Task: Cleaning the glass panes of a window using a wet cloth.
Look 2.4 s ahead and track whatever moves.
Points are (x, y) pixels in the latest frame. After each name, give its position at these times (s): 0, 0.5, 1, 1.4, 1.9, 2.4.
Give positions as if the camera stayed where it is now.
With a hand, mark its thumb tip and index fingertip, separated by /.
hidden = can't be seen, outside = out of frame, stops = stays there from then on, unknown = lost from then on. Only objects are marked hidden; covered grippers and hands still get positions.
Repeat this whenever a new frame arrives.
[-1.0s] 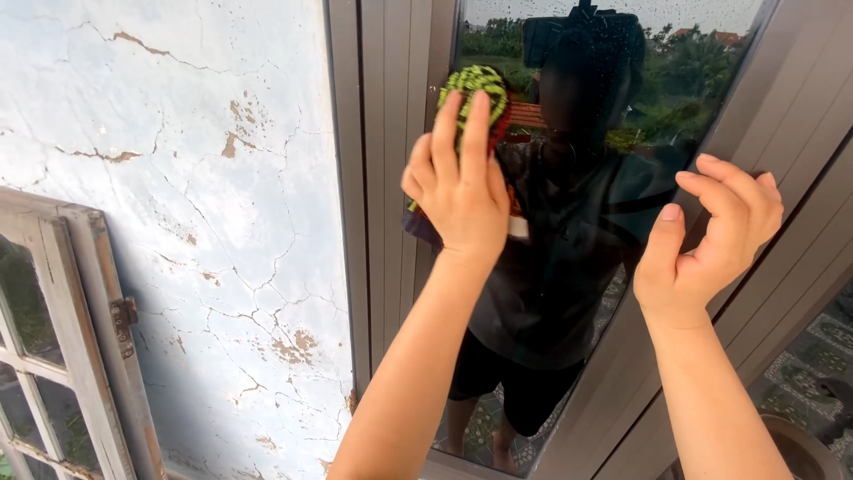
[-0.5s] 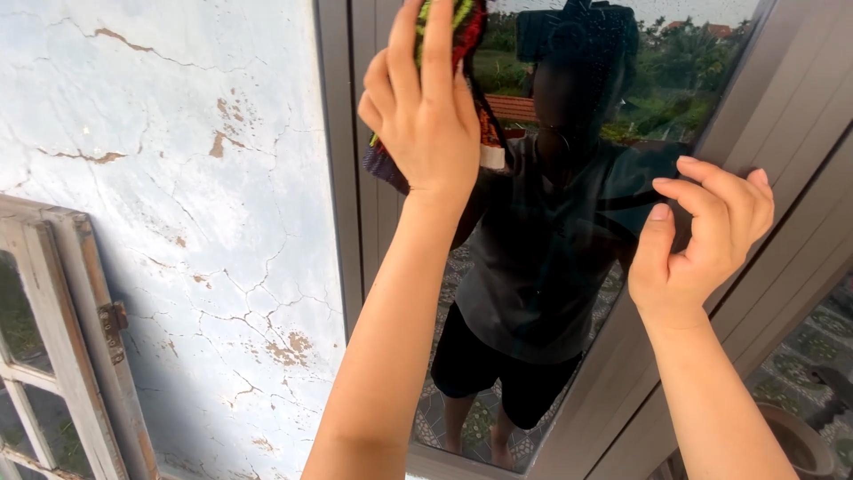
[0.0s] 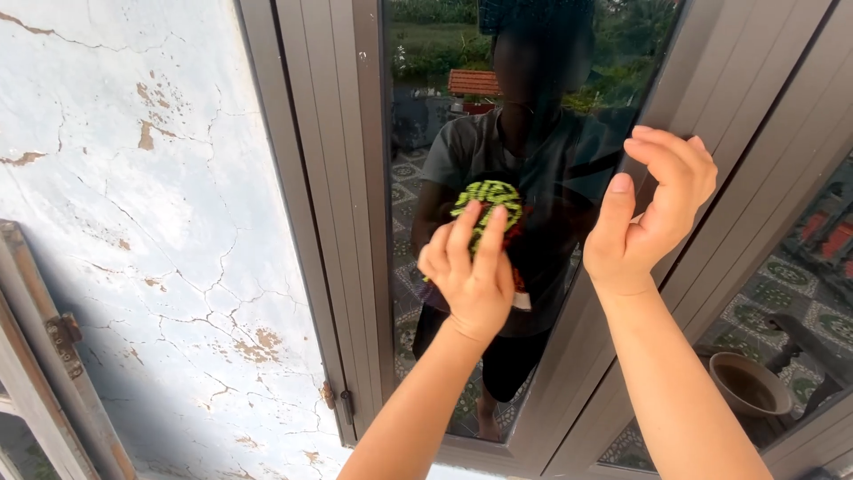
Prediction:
green and red patterned cloth: (482, 235) (415, 201) (561, 238) (634, 213) outside outside
left hand: (497, 244)/(500, 209) (440, 216)/(437, 177) (571, 253)/(585, 214) (621, 229)/(627, 165) outside outside
right hand: (618, 171)/(631, 149) (618, 180)/(627, 159) (606, 194)/(619, 166) (642, 261)/(696, 197) outside unknown

